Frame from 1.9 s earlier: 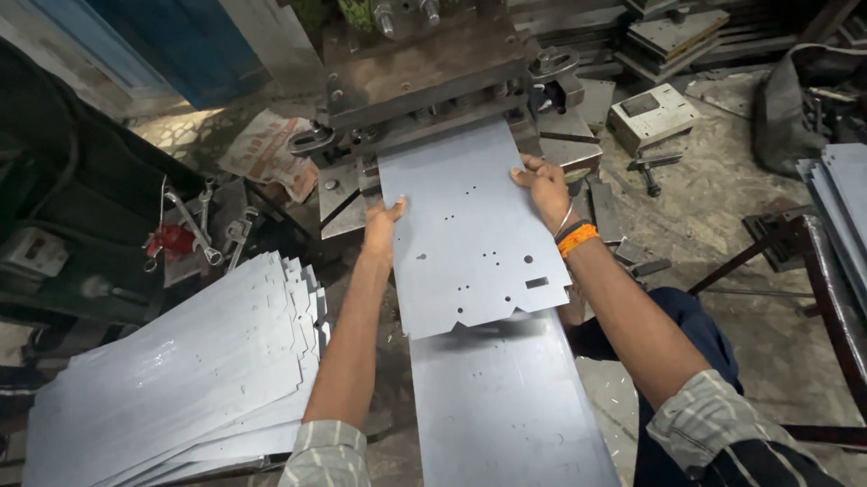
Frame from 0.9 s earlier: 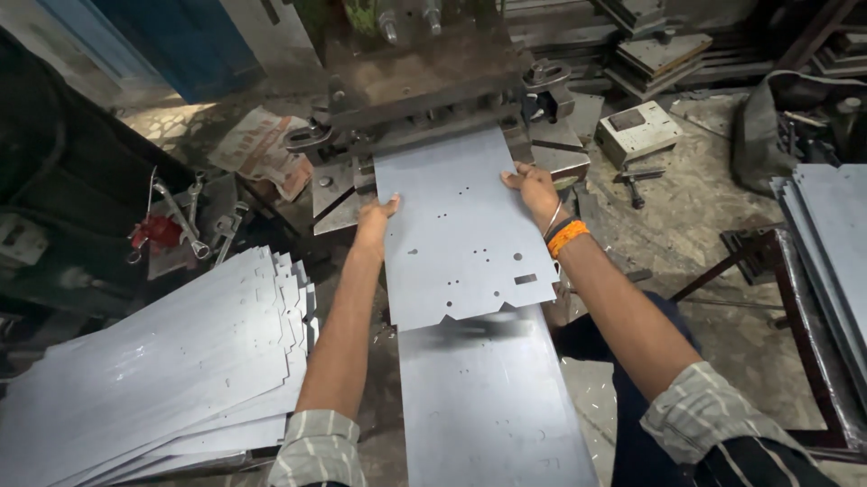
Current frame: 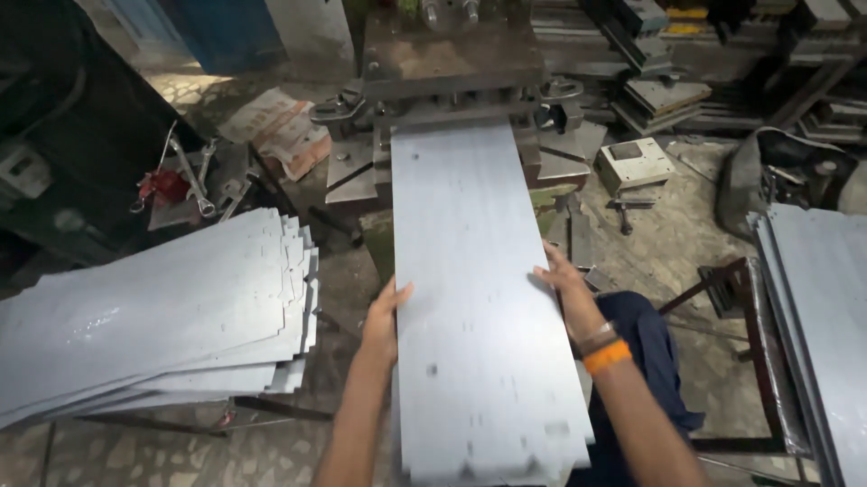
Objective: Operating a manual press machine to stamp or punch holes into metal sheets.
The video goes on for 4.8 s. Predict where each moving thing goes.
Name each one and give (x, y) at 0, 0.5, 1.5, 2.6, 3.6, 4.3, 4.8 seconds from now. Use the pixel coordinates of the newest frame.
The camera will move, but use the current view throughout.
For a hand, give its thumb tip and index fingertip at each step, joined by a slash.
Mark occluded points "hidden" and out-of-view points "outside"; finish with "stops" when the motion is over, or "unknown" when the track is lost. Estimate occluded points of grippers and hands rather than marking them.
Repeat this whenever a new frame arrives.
punched grey metal sheet: (474, 277) (480, 331) (488, 375) stops
punched grey metal sheet: (142, 306) (142, 306) (142, 306) (287, 342) (494, 278) (482, 214) (483, 214)
left hand: (407, 289)/(402, 269) (431, 338)/(419, 320) (335, 285)/(312, 269) (260, 383)/(258, 373) (424, 267)/(423, 263) (426, 179)/(419, 177) (428, 178)/(420, 174)
right hand: (536, 269)/(540, 242) (523, 303)/(529, 284) (417, 302)/(412, 275) (423, 359)/(411, 406) (565, 274)/(566, 260) (533, 189)/(532, 173) (533, 189)/(533, 173)

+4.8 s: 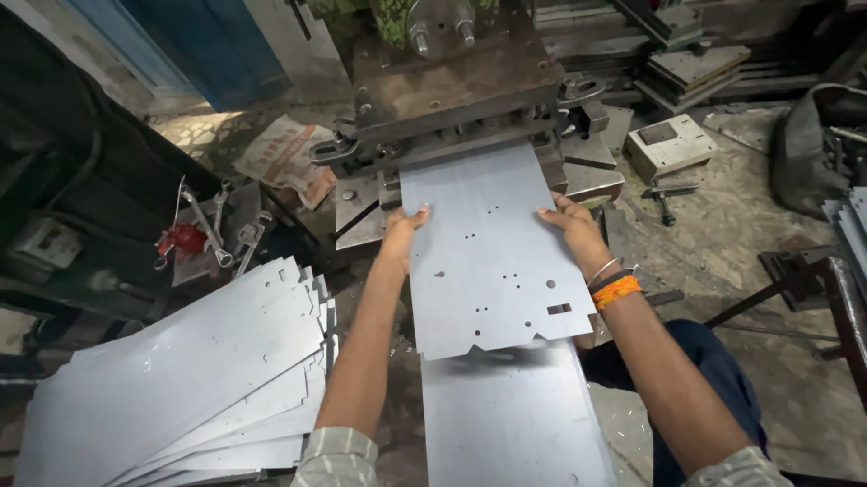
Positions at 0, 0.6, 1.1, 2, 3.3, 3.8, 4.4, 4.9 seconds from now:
punched grey metal sheet: (489, 243) (490, 244) (485, 250) (510, 358) (502, 409) stops
punched grey metal sheet: (169, 372) (169, 372) (169, 372) (169, 372) (169, 372) (194, 406) (296, 406) (472, 394)
left hand: (427, 208)/(419, 203) (428, 209)/(421, 206) (425, 214)/(419, 211) (452, 368)/(443, 355) (348, 300)/(324, 288) (326, 391)/(308, 376) (275, 474)/(261, 464) (429, 445)/(418, 418)
right hand: (541, 214)/(539, 194) (538, 212)/(544, 193) (533, 218)/(539, 200) (563, 344)/(566, 333) (440, 332)/(428, 304) (349, 378)/(353, 377) (457, 370)/(441, 389) (552, 387)/(567, 410)

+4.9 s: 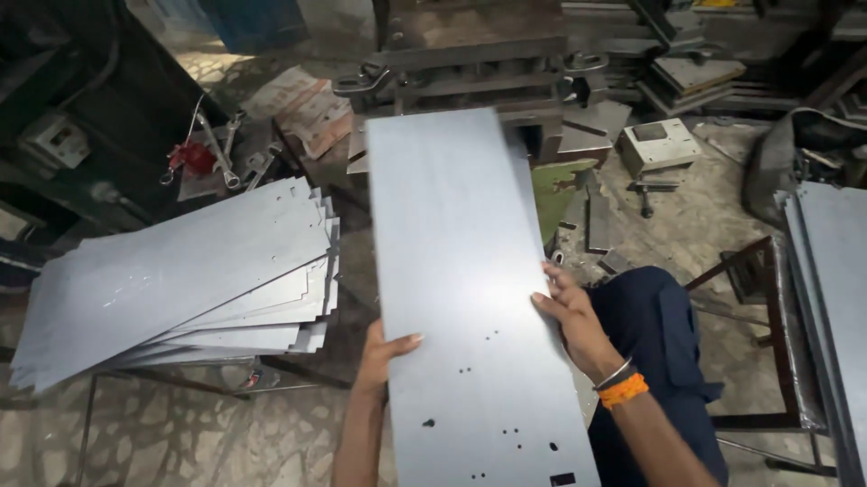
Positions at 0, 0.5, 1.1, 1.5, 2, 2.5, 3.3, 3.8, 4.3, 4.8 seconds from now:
punched grey metal sheet: (463, 304) (485, 222) (481, 173) (484, 176) (486, 178) (486, 177) (489, 174) (488, 177) (483, 179) (485, 186)
left hand: (420, 343)/(411, 322) (407, 205)/(411, 203) (426, 143)/(423, 141) (428, 146)/(425, 143) stops
right hand: (538, 299)/(549, 319) (545, 205)/(548, 186) (533, 138)/(534, 130) (533, 137)/(538, 129) (535, 140)/(537, 133) (534, 139)/(538, 132) (535, 136)/(539, 127) (533, 146)/(536, 133) stops

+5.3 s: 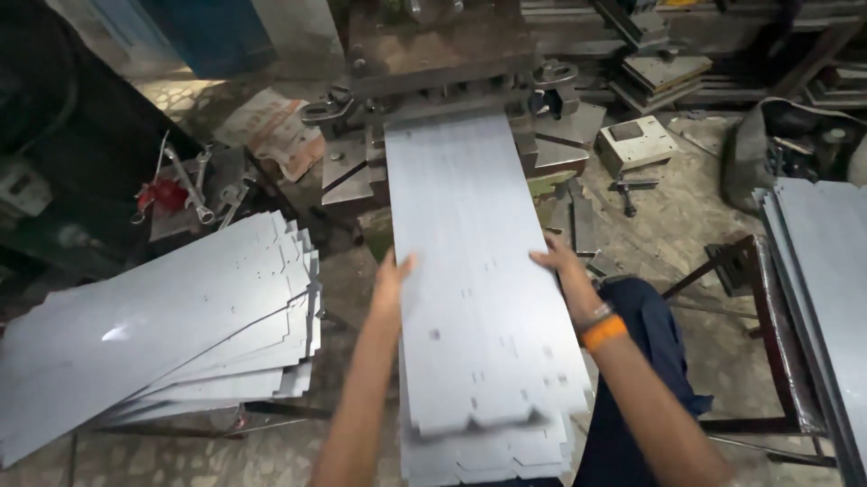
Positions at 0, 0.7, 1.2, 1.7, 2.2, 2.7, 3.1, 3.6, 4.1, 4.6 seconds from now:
punched grey metal sheet: (474, 264) (474, 302) (472, 305) (489, 386) stops
punched grey metal sheet: hidden hidden hidden (153, 355) (180, 343) (312, 330) (437, 324) (465, 307) (486, 256) (481, 207)
left hand: (419, 261)/(404, 248) (425, 306)/(414, 294) (431, 326)/(402, 297) (276, 292)/(248, 280) (249, 351)/(217, 349) (294, 380)/(264, 349) (366, 375)/(342, 326) (413, 365)/(404, 314) (415, 258)/(413, 236) (421, 174)/(415, 170)
right hand: (530, 255)/(537, 233) (513, 294)/(519, 270) (494, 306)/(520, 281) (389, 320)/(384, 288) (319, 343)/(329, 341) (487, 352)/(487, 346) (547, 306)/(523, 319) (554, 318)/(545, 295) (555, 254)/(556, 241) (529, 174)/(529, 164)

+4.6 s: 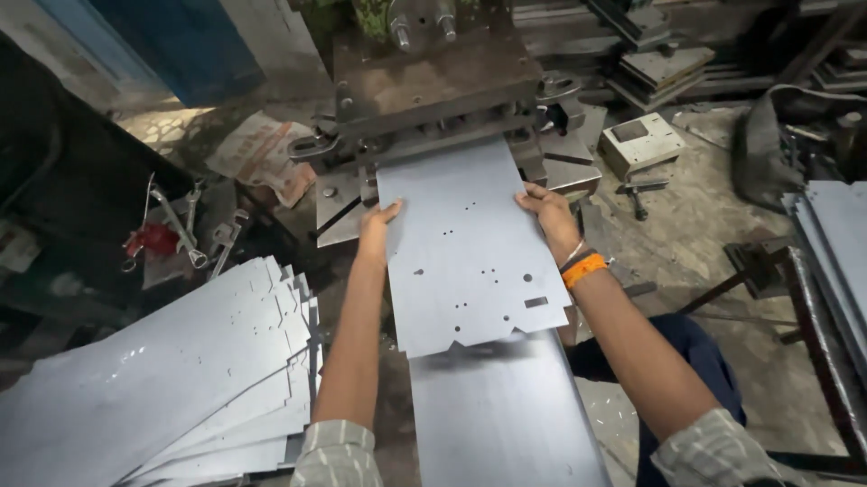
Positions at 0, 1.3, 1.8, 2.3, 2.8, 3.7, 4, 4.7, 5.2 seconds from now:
punched grey metal sheet: (466, 241) (464, 240) (461, 247) (461, 263) (483, 395) (474, 360) (467, 355) stops
punched grey metal sheet: hidden hidden hidden hidden hidden (109, 424) (109, 424) (81, 431) (152, 453)
left hand: (400, 204)/(394, 199) (400, 201)/(392, 194) (398, 207)/(391, 201) (400, 216)/(395, 211) (425, 409)/(422, 379) (435, 358)/(416, 349) (363, 350)/(354, 346) (283, 360)/(244, 355) (287, 435)/(245, 449)
right hand: (516, 198)/(515, 186) (510, 217)/(514, 206) (507, 223)/(514, 209) (515, 242)/(522, 214) (558, 385)/(553, 345) (511, 343)/(528, 316) (487, 358)/(486, 320) (333, 390)/(331, 359) (334, 383)/(338, 385)

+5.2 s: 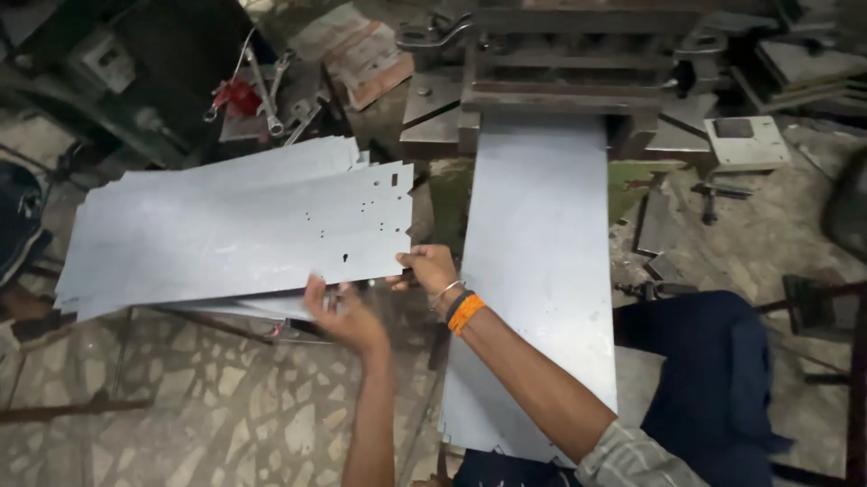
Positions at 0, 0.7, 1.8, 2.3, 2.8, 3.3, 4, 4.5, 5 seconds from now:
punched grey metal sheet: (251, 241) (423, 295) (588, 274) (587, 196) (583, 165) (595, 158) (591, 163) (586, 171) (582, 215)
left hand: (351, 280)/(314, 276) (382, 317)/(363, 297) (492, 252)/(492, 231) (498, 165)/(498, 158) (505, 117)/(502, 123) (517, 116)/(512, 120) (519, 116)/(513, 124) (515, 120)/(510, 129) (517, 179)/(513, 177)
right hand: (399, 256)/(401, 260) (630, 257)/(594, 260) (653, 267)/(651, 247) (634, 199)/(640, 183) (643, 154)/(649, 139) (647, 150)/(655, 134) (643, 154)/(649, 138) (641, 156)/(645, 142) (629, 229)/(640, 207)

